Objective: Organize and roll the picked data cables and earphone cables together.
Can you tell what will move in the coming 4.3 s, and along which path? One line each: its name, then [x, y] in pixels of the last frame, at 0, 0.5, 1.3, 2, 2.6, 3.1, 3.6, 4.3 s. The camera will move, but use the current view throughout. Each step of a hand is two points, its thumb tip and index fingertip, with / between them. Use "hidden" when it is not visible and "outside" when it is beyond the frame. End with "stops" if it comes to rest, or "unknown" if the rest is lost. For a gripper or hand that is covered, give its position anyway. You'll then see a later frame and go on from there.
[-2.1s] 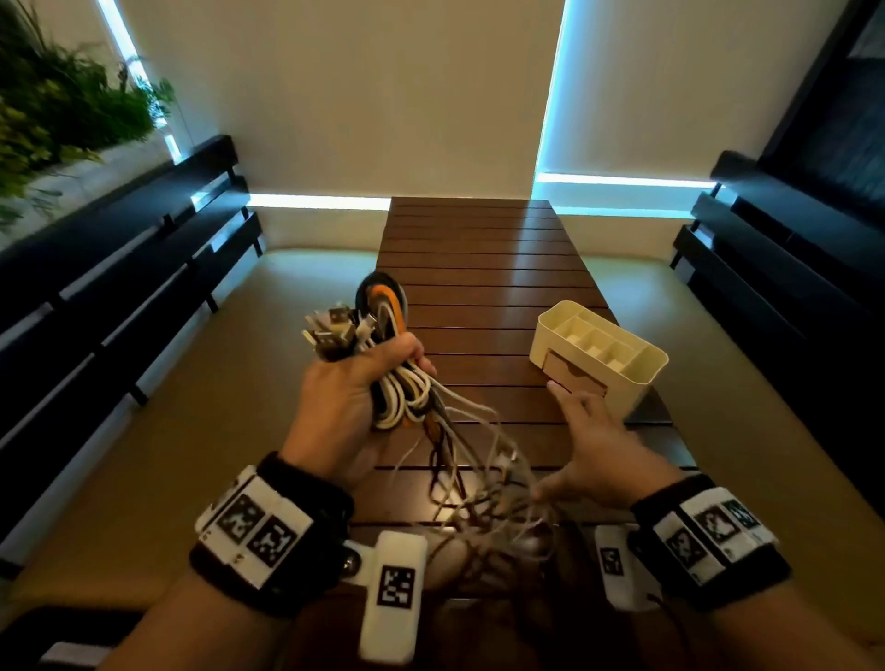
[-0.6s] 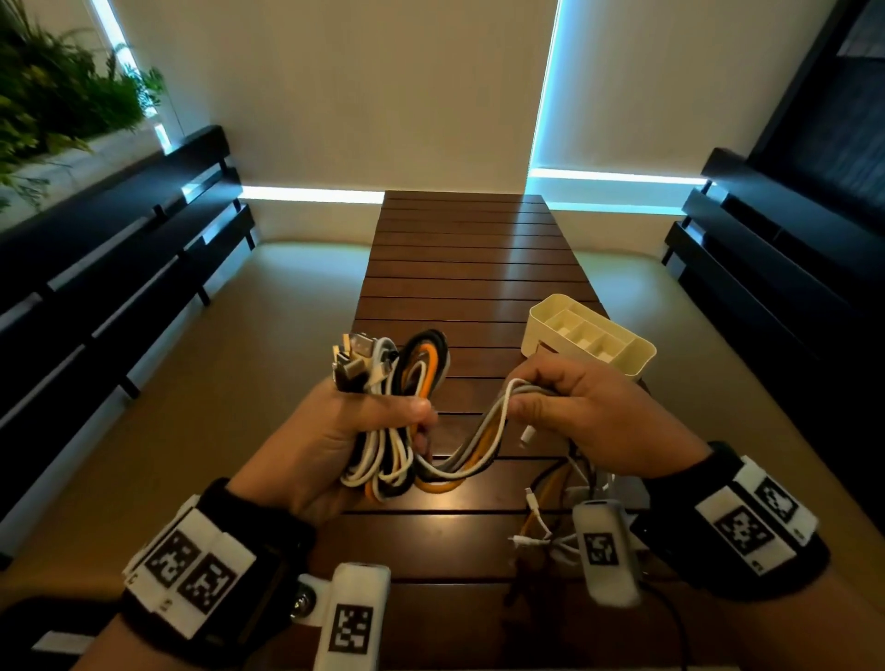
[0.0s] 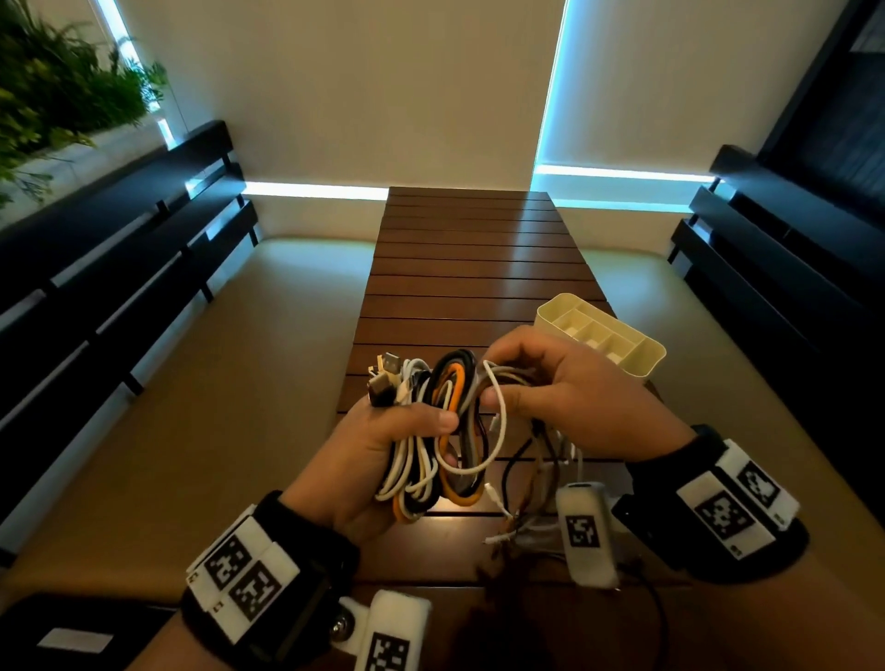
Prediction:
bundle of white, black and orange cables: [436, 429] [436, 416] [440, 413] [421, 410] [411, 422] [434, 492] [394, 471] [404, 416]
left hand: [456, 420]/[477, 393] [450, 404]/[470, 383] [479, 410]/[476, 383] [447, 397]/[458, 378] [457, 411]/[455, 381] [475, 522]/[508, 460] [435, 500]/[442, 442] [437, 423]/[433, 389]
right hand: [474, 397]/[476, 367] [477, 405]/[474, 395] [466, 439]/[453, 450] [453, 427]/[440, 399] [441, 458]/[420, 442] [457, 478]/[431, 316] [465, 441]/[462, 418] [478, 430]/[474, 371]

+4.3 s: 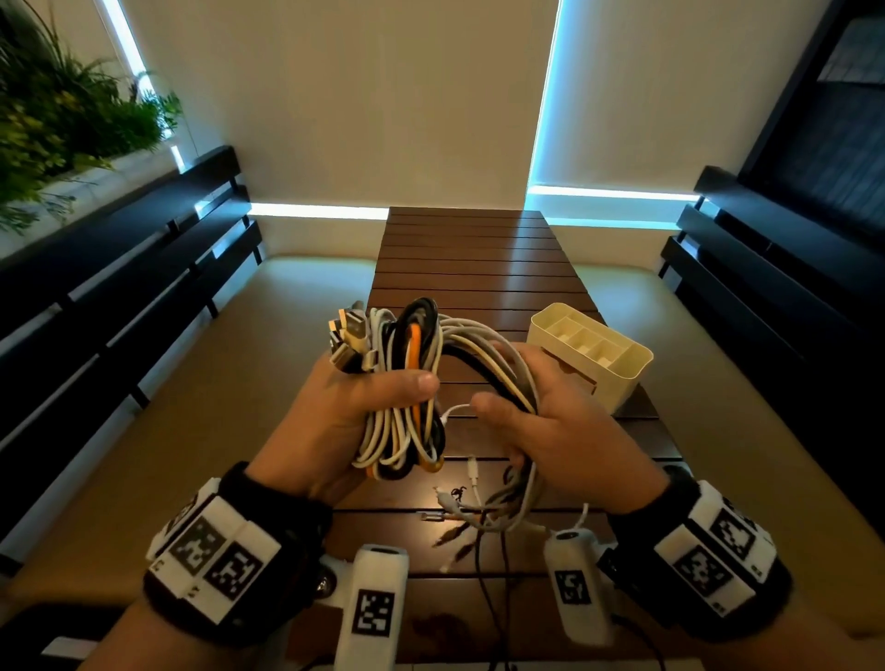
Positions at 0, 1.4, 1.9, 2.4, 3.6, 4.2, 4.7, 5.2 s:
bundle of white, black and orange cables: [412, 390] [478, 368] [472, 342] [452, 321] [440, 310] [434, 335] [376, 313] [411, 369]
left hand: [441, 391]/[436, 366] [533, 373]/[527, 335] [507, 330]/[504, 289] [477, 304]/[485, 296] [466, 292]/[467, 277] [464, 318]/[464, 309] [413, 293]/[407, 294] [437, 354]/[451, 354]
right hand: [476, 402]/[472, 355] [535, 281]/[461, 289] [496, 268]/[450, 282] [450, 399]/[449, 299] [509, 324]/[502, 260] [463, 317]/[458, 352] [505, 334]/[475, 322] [470, 344]/[494, 308]

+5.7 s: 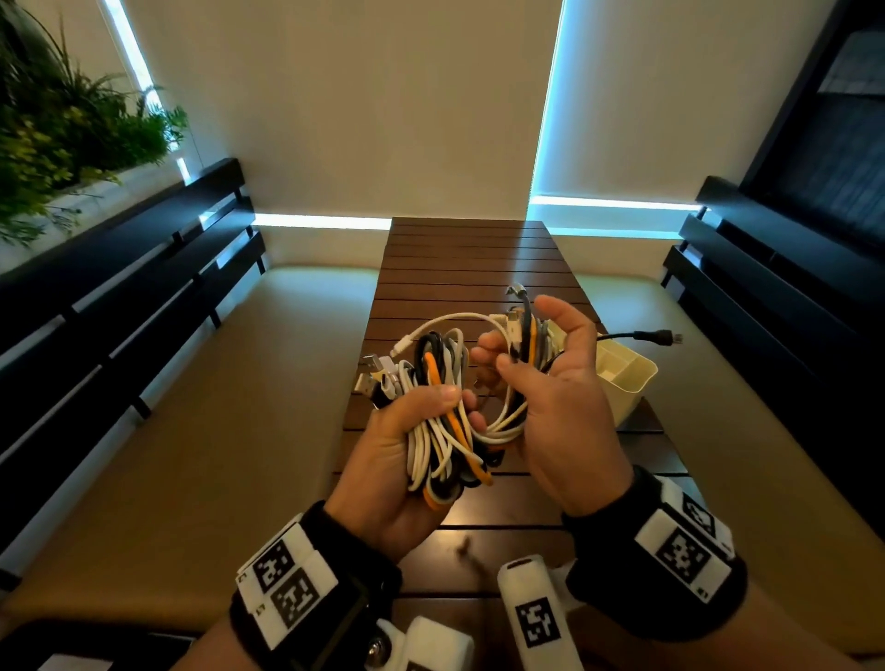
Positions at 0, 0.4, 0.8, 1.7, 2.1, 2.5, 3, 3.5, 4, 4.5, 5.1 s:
bundle of white, black and orange cables: [442, 408] [469, 407] [462, 414] [424, 404] [432, 398] [435, 391] [446, 377] [424, 384] [428, 397] [437, 420] [430, 415]
left hand: [461, 393]/[478, 401] [493, 404]/[510, 380] [491, 409]/[511, 384] [441, 388]/[470, 367] [448, 390]/[477, 365] [452, 379]/[476, 364] [476, 355]/[488, 341] [446, 366]/[457, 366] [456, 401]/[474, 382] [462, 420]/[485, 388] [457, 416]/[472, 376]
right hand: [502, 361]/[526, 304] [502, 367]/[519, 311] [520, 330]/[526, 272] [486, 377]/[482, 366] [488, 358]/[486, 363] [469, 378]/[475, 350] [476, 369]/[459, 357] [465, 385]/[461, 403] [503, 347]/[495, 273] [469, 403]/[455, 371] [484, 384]/[480, 373]

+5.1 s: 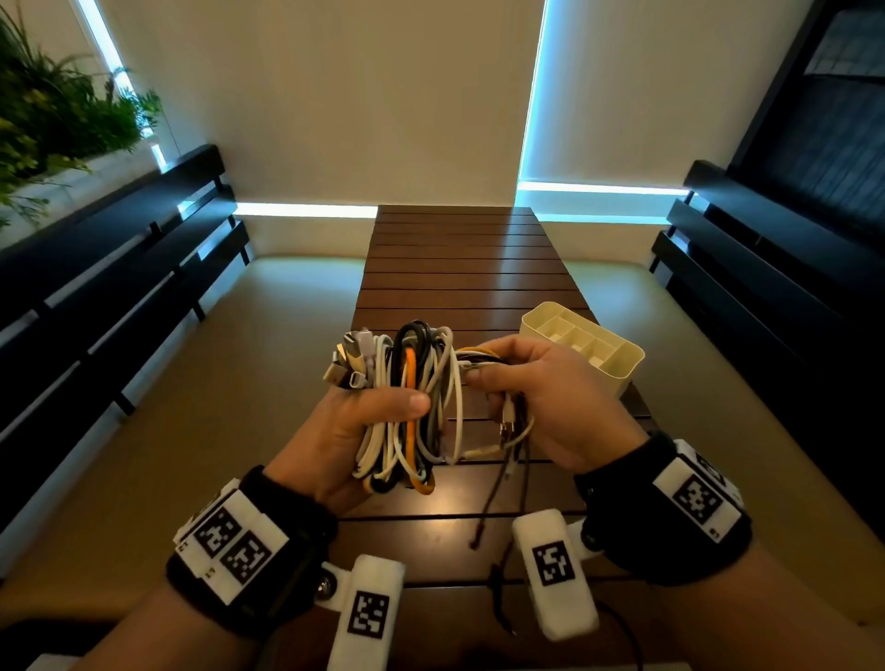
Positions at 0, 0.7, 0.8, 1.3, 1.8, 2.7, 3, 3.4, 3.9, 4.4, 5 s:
bundle of white, black and orange cables: [411, 407] [432, 398] [438, 399] [435, 393] [413, 368] [414, 376] [375, 350] [418, 394] [435, 389] [432, 379] [417, 385]
left hand: [437, 408]/[453, 367] [454, 397]/[466, 350] [459, 402]/[467, 352] [475, 383]/[460, 349] [437, 348]/[438, 319] [431, 352]/[441, 335] [399, 331]/[408, 308] [438, 377]/[458, 351] [452, 370]/[454, 337] [450, 360]/[465, 330] [429, 368]/[450, 349]
right hand: [466, 374]/[463, 362] [490, 313]/[443, 343] [504, 295]/[446, 320] [480, 307]/[419, 308] [463, 335]/[426, 326] [441, 350]/[504, 295] [464, 367]/[452, 379] [496, 353]/[490, 328] [491, 352]/[470, 322] [478, 339]/[462, 309] [458, 347]/[433, 326]

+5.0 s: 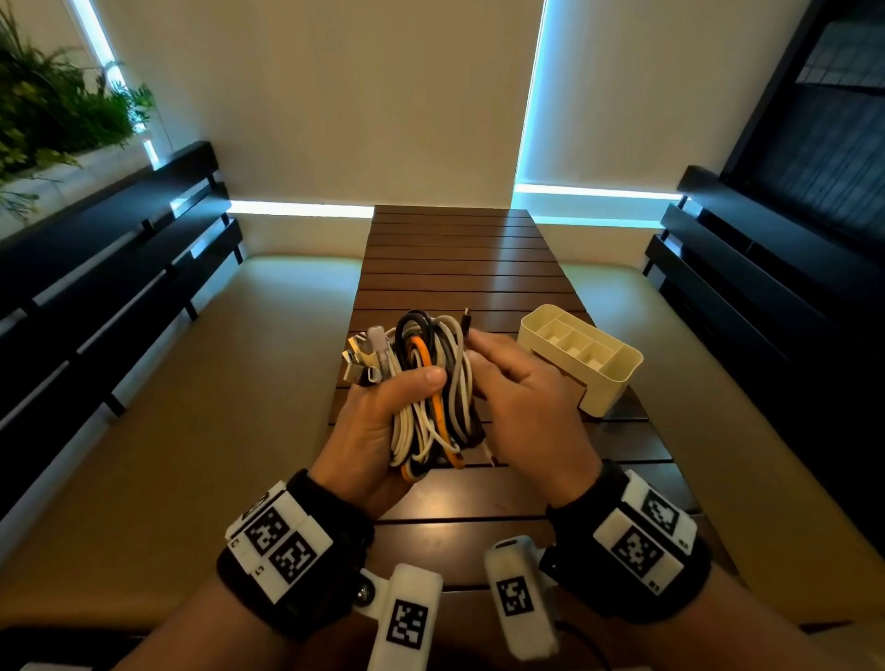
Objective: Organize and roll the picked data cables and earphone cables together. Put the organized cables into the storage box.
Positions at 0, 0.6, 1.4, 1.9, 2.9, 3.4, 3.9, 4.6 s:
bundle of white, black and orange cables: [426, 390] [397, 424] [398, 410] [410, 408] [384, 435] [395, 429] stops
cream storage box with compartments: [581, 357] [581, 357] [570, 354] [557, 383] [491, 413] stops
small pink drawer: [563, 377] [563, 377] [541, 373] [534, 404] [484, 466] [486, 457] [479, 478] [482, 482]
left hand: [439, 373]/[458, 354] [422, 413]/[415, 378] [416, 396]/[411, 369] [428, 393]/[426, 366] [402, 423]/[404, 389] [415, 417]/[413, 387] [412, 418]/[414, 393] [412, 422]/[411, 395]
right hand: [467, 352]/[442, 330] [482, 389]/[477, 395] [568, 384]/[576, 371] [571, 394]/[558, 384] [509, 478]/[505, 464] [514, 466]/[509, 452] [499, 481]/[505, 487] [497, 509]/[490, 511]

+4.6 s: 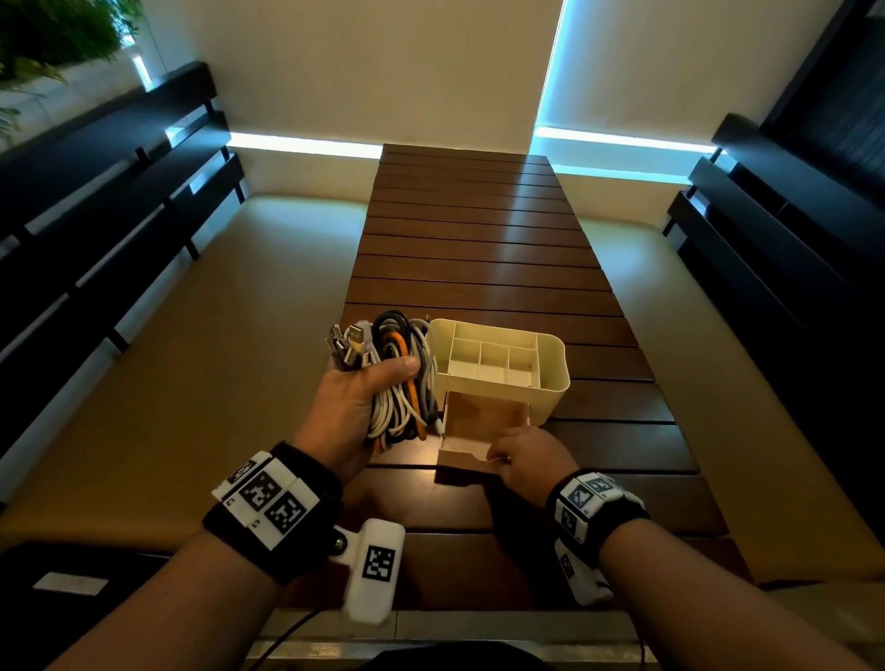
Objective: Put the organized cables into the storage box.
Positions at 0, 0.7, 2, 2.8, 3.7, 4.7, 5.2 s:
bundle of white, black and orange cables: [394, 378] [499, 409] [478, 433] [468, 434] [467, 438] [465, 441] [474, 433]
small pink drawer: [483, 432] [486, 459] [477, 448] [459, 437] [458, 439] [453, 432] [461, 433]
left hand: [413, 367]/[413, 340] [509, 435]/[496, 373] [482, 468]/[476, 382] [476, 462]/[462, 409] [462, 461]/[470, 399] [459, 470]/[463, 406] [475, 461]/[457, 406]
right hand: [495, 459]/[488, 461] [519, 466]/[508, 458] [491, 455]/[486, 413] [465, 464]/[471, 401] [471, 444]/[470, 393] [470, 440]/[471, 401] [493, 446]/[486, 434]

